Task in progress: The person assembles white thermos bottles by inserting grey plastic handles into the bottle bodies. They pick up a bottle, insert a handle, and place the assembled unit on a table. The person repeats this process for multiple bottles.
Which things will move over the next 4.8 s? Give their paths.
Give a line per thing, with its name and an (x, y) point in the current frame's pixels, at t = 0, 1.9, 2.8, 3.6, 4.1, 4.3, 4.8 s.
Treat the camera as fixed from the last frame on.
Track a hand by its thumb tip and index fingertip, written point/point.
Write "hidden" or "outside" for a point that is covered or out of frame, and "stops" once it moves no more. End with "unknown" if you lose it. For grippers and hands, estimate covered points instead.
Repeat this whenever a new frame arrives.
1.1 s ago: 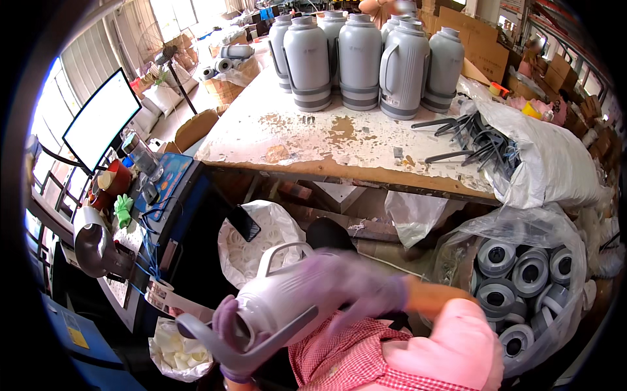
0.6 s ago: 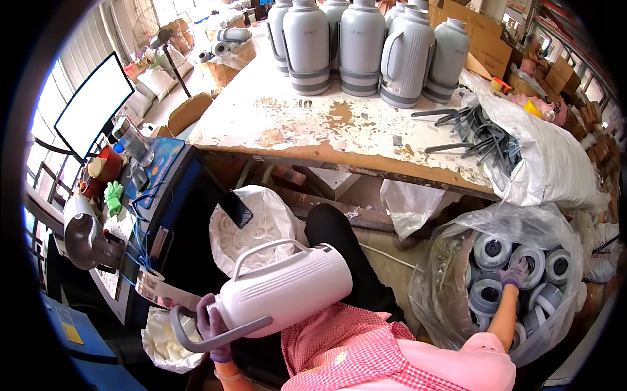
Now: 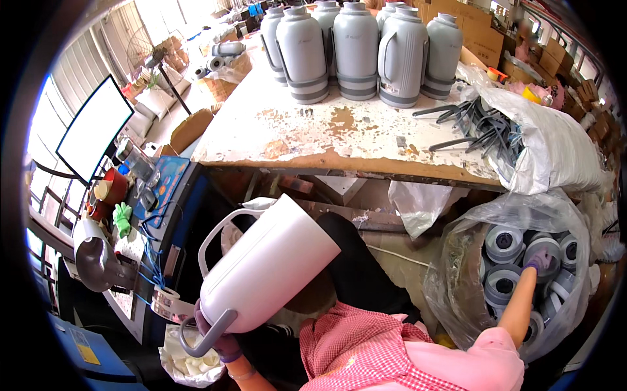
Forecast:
white thermos bottle with grey carry handle: (269, 266) (287, 277) (278, 322) (410, 73) (394, 69) stops
round grey thermos base cap: (543, 257) (351, 209) hidden (400, 129) (387, 114) stops
left hand: (212, 313)/(204, 301) (239, 356)/(211, 327) (160, 344)/(184, 309) (226, 312)/(211, 290) (253, 297)/(251, 281) (223, 316)/(228, 299) (189, 319)/(188, 297)
right hand: (545, 243)/(546, 249) (367, 235)/(342, 217) (317, 322)/(305, 310) (411, 99)/(417, 92) (382, 167)/(387, 146) (463, 132)/(484, 116) (458, 90)/(456, 86)

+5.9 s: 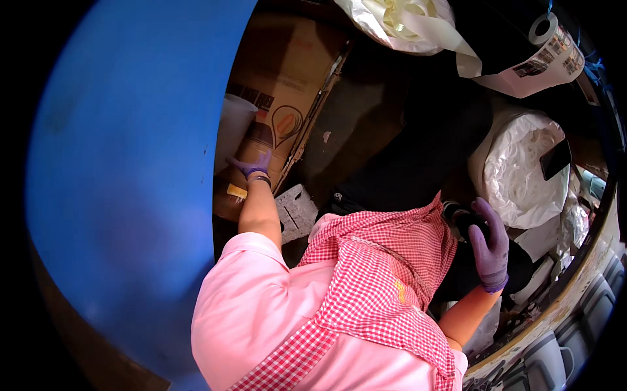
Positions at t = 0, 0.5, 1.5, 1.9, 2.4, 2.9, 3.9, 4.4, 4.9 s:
white thermos body shell: (231, 129) (278, 71) (487, 331) (497, 309) (547, 257) (515, 209) (513, 273) (497, 250) (506, 259)
white sealing ring: hidden hidden hidden hidden hidden hidden hidden (532, 227) (516, 295)
left hand: (228, 157)/(252, 151) (257, 100)/(258, 96) (505, 325)/(549, 287) (533, 304)/(550, 276) (522, 285)/(586, 169) (488, 242)/(530, 166) (490, 284)/(541, 255) (475, 254)/(527, 232) (496, 269)/(550, 218)
right hand: (472, 230)/(480, 202) (466, 225)/(496, 191) (520, 334)/(529, 324) (587, 314)/(593, 311) unknown

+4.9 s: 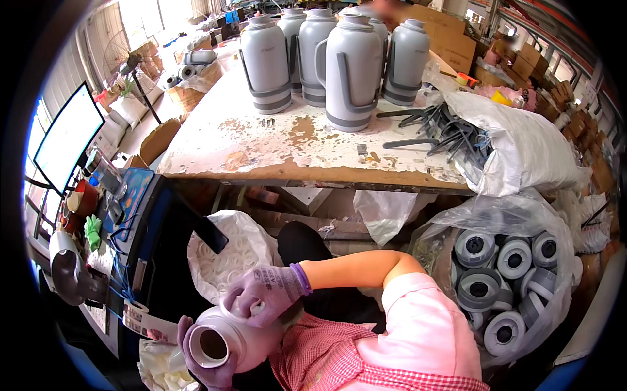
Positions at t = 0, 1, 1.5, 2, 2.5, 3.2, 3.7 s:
white thermos body shell: (235, 338) (211, 322) (212, 329) (209, 328) (205, 331) (188, 343) (203, 314)
white sealing ring: (253, 307) (214, 320) (214, 318) (205, 334) (218, 324) hidden hidden
left hand: (237, 353)/(195, 325) (239, 318)/(192, 306) (234, 323)/(188, 313) (233, 321)/(188, 313) (236, 321)/(191, 310) (216, 343)/(162, 338) (257, 353)/(227, 352)
right hand: (252, 321)/(240, 316) (228, 319)/(221, 321) (238, 323)/(226, 321) (222, 329)/(207, 331) (232, 324)/(219, 323) (227, 283)/(195, 263) (167, 268)/(155, 258)

